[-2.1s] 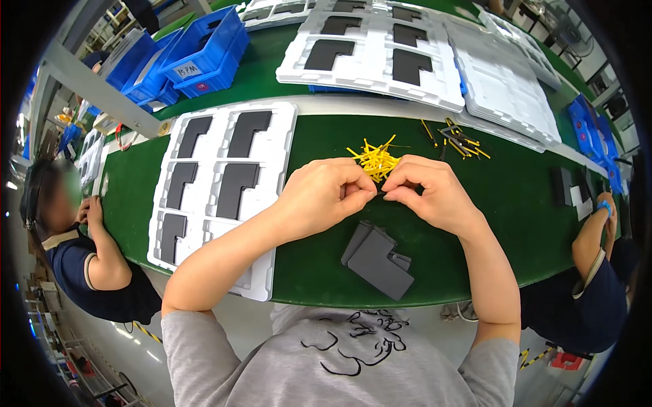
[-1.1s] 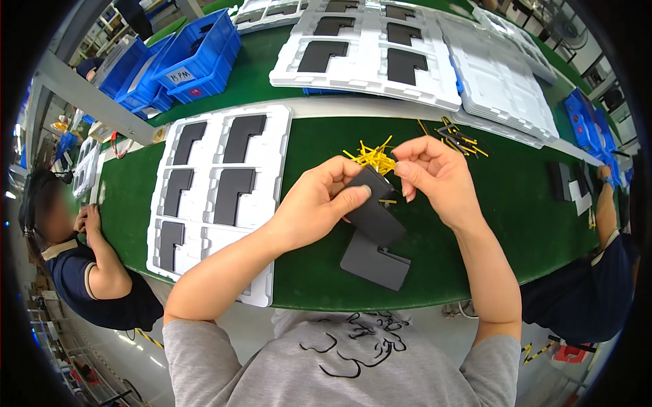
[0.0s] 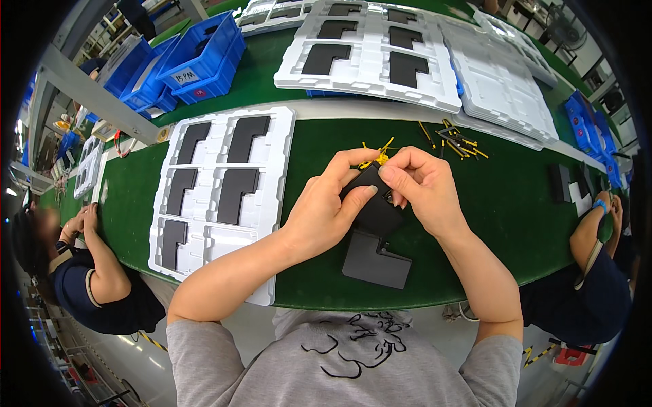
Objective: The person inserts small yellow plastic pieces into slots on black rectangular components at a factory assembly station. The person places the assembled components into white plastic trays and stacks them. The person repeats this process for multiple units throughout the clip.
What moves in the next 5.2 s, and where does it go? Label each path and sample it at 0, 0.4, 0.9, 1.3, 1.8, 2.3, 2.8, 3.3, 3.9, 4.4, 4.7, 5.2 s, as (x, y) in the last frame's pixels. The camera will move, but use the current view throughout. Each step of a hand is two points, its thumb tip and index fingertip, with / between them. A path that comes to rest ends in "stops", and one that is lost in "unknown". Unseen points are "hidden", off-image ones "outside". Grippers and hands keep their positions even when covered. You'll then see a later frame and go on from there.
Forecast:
black L-shaped plastic cover: (373, 202) (365, 199) (362, 212) (254, 210) (233, 255) (229, 251) (224, 246) stops
white six-pocket plastic tray: (497, 77) (497, 77) (497, 77) (497, 77) (497, 77) (497, 77) (497, 77) (497, 77) (498, 67) (501, 64) (505, 66) (480, 37)
small yellow-backed black strip: hidden hidden hidden (439, 163) (421, 169) (396, 176) (380, 194) hidden hidden hidden hidden hidden
left hand: (366, 191)/(370, 159) (359, 172)/(363, 144) (361, 182)/(369, 156) (248, 196)/(254, 158) (221, 238)/(211, 230) (262, 216)/(261, 213) (372, 202)/(369, 199) (360, 198)/(358, 198) (364, 199)/(354, 199) (364, 200)/(355, 198) (363, 200)/(354, 198) (345, 169)/(340, 143)
right hand: (383, 171)/(382, 173) (389, 175)/(374, 164) (385, 186)/(378, 171) (451, 165)/(449, 159) (445, 160)/(449, 160) (405, 180)/(403, 178) (392, 196)/(389, 192) (433, 151)/(428, 149) (500, 116)/(500, 105) (511, 109)/(505, 94) (514, 111)/(510, 96) (502, 75)/(497, 58)

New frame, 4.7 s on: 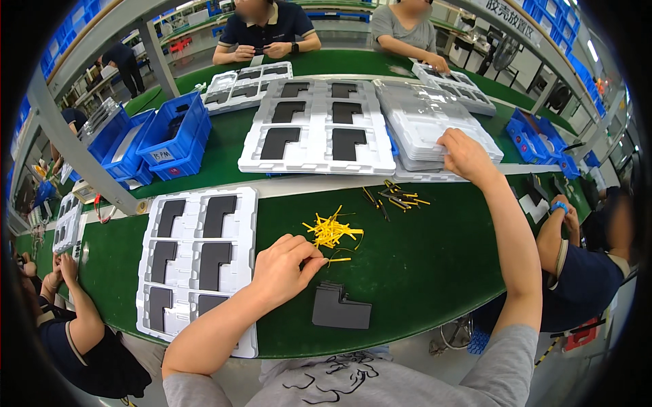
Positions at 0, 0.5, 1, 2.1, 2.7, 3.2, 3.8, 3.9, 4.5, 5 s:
black L-shaped plastic cover: (338, 309) (338, 309) (338, 309) (338, 309) (338, 309) (336, 299) (325, 269) (325, 268) (327, 268) (313, 266)
white six-pocket plastic tray: (436, 117) (406, 102) (185, 206) (204, 269) stops
small yellow-backed black strip: hidden hidden hidden (355, 214) (339, 242) (343, 234) (326, 241) (326, 241) (325, 243) hidden
left hand: (322, 261)/(314, 260) (303, 237)/(297, 216) (126, 253)/(108, 226) (147, 291)/(142, 271) (316, 315)/(325, 272) (322, 298)/(320, 277) (320, 262)/(312, 251) (321, 262)/(312, 251) (319, 261)/(314, 250) (304, 250)/(304, 233)
right hand: (449, 155)/(443, 143) (427, 131)/(420, 119) (365, 210)/(352, 195) (362, 219)/(353, 202) (348, 242)/(339, 232) (347, 240)/(344, 233) (331, 246)/(327, 243) (330, 247)/(327, 243) (330, 244)/(329, 246) (334, 240)/(326, 246)

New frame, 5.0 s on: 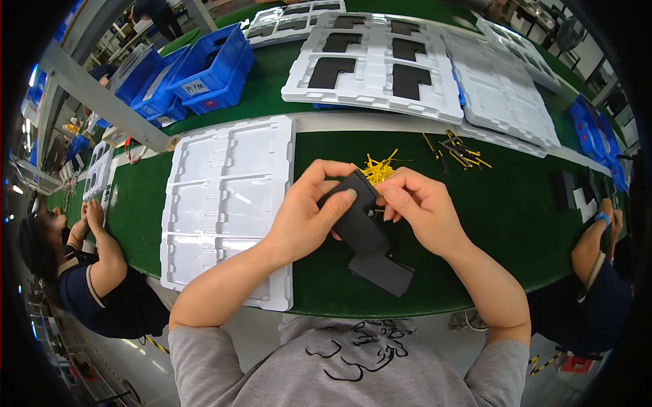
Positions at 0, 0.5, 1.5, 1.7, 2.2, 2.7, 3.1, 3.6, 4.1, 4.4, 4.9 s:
black L-shaped plastic cover: (358, 216) (324, 198) (252, 200) (243, 202) stops
small yellow-backed black strip: hidden hidden hidden hidden (435, 181) (411, 188) (403, 206) (387, 209) stops
left hand: (350, 195)/(351, 175) (313, 170)/(319, 152) (242, 175)/(239, 169) (274, 177)/(275, 170) (368, 219)/(368, 218) (371, 212)/(369, 211) (370, 211)/(368, 208) (375, 216)/(374, 211) (371, 216)/(369, 214) stops
right hand: (387, 189)/(376, 194) (425, 172)/(420, 167) (456, 171)/(454, 162) (454, 171)/(452, 165) (446, 175)/(449, 173) (421, 194)/(414, 184) (412, 208)/(406, 202) (397, 217)/(398, 212) stops

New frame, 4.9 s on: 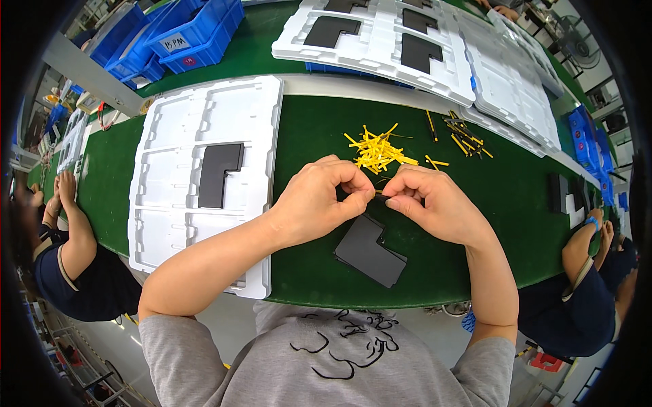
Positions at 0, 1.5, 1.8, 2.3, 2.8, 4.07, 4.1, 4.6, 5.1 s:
black L-shaped plastic cover: (368, 251) (375, 215) (372, 204) (372, 206) (367, 205) (243, 104) (244, 104) (227, 111) (227, 111)
small yellow-backed black strip: (380, 195) (404, 169) (380, 169) (377, 170) hidden hidden hidden hidden hidden
left hand: (364, 197)/(362, 195) (365, 213)/(365, 196) (369, 194)/(359, 183) (371, 198)/(360, 183) (362, 189)/(370, 158) (231, 91)/(221, 78) (232, 92)/(222, 78) (355, 258)/(375, 211) (375, 217)/(383, 188)
right hand: (391, 202)/(389, 194) (414, 179)/(409, 168) (389, 178)/(386, 170) (383, 180)/(384, 174) (386, 171)/(384, 177) (418, 198)/(424, 191) (417, 199)/(422, 191) (413, 184)/(417, 181) (417, 165)/(412, 155)

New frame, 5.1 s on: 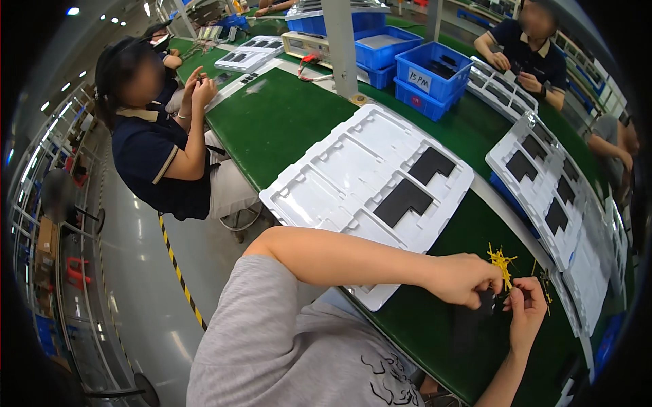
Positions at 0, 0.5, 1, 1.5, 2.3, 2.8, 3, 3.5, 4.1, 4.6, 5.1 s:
black L-shaped plastic cover: (471, 318) (492, 293) (490, 293) (487, 291) (478, 285) (486, 200) (409, 115) (375, 130) stops
small yellow-backed black strip: hidden hidden hidden hidden hidden (517, 299) (514, 292) (513, 292) (505, 284) (488, 287) (484, 291)
left hand: (473, 305)/(489, 290) (486, 281)/(487, 271) (485, 281)/(487, 270) (486, 281)/(489, 271) (486, 261)/(493, 252) (475, 173)/(486, 155) (406, 100)/(409, 91) (378, 117)/(367, 109) (482, 250)/(487, 242) (481, 283)/(480, 279) (475, 281)/(474, 279)
right hand: (513, 289)/(515, 281) (502, 280)/(503, 275) (499, 282)/(499, 276) (500, 279)/(497, 279) (495, 284)/(497, 275) (524, 295)/(528, 291) (513, 302)/(519, 302) (514, 303)/(519, 303) (507, 291)/(509, 283) (493, 293)/(494, 288) (485, 299)/(489, 287)

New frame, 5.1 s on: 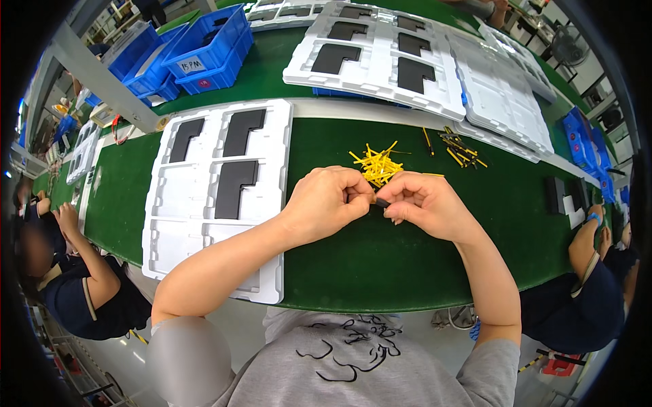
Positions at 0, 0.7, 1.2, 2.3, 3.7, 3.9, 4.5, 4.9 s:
stack of black L-shaped covers: (554, 195) (554, 195) (554, 195) (374, 278) stops
black L-shaped plastic cover: hidden hidden hidden (378, 268) (371, 195) (371, 195) (356, 187) (352, 192)
small yellow-backed black strip: (381, 202) (403, 205) (417, 207) hidden (372, 166) (372, 166) hidden hidden
left hand: (363, 201)/(360, 199) (348, 181)/(347, 182) (352, 181)/(345, 181) (360, 266)/(325, 260) (358, 185)/(358, 174) (358, 184)/(359, 174) (344, 164)/(355, 140) (340, 161)/(352, 137)
right hand: (387, 211)/(380, 196) (451, 174)/(453, 172) (565, 188)/(563, 191) (401, 222)/(406, 218) (378, 169)/(377, 166) (377, 168)/(376, 171) (380, 172)/(372, 161) (397, 165)/(395, 156)

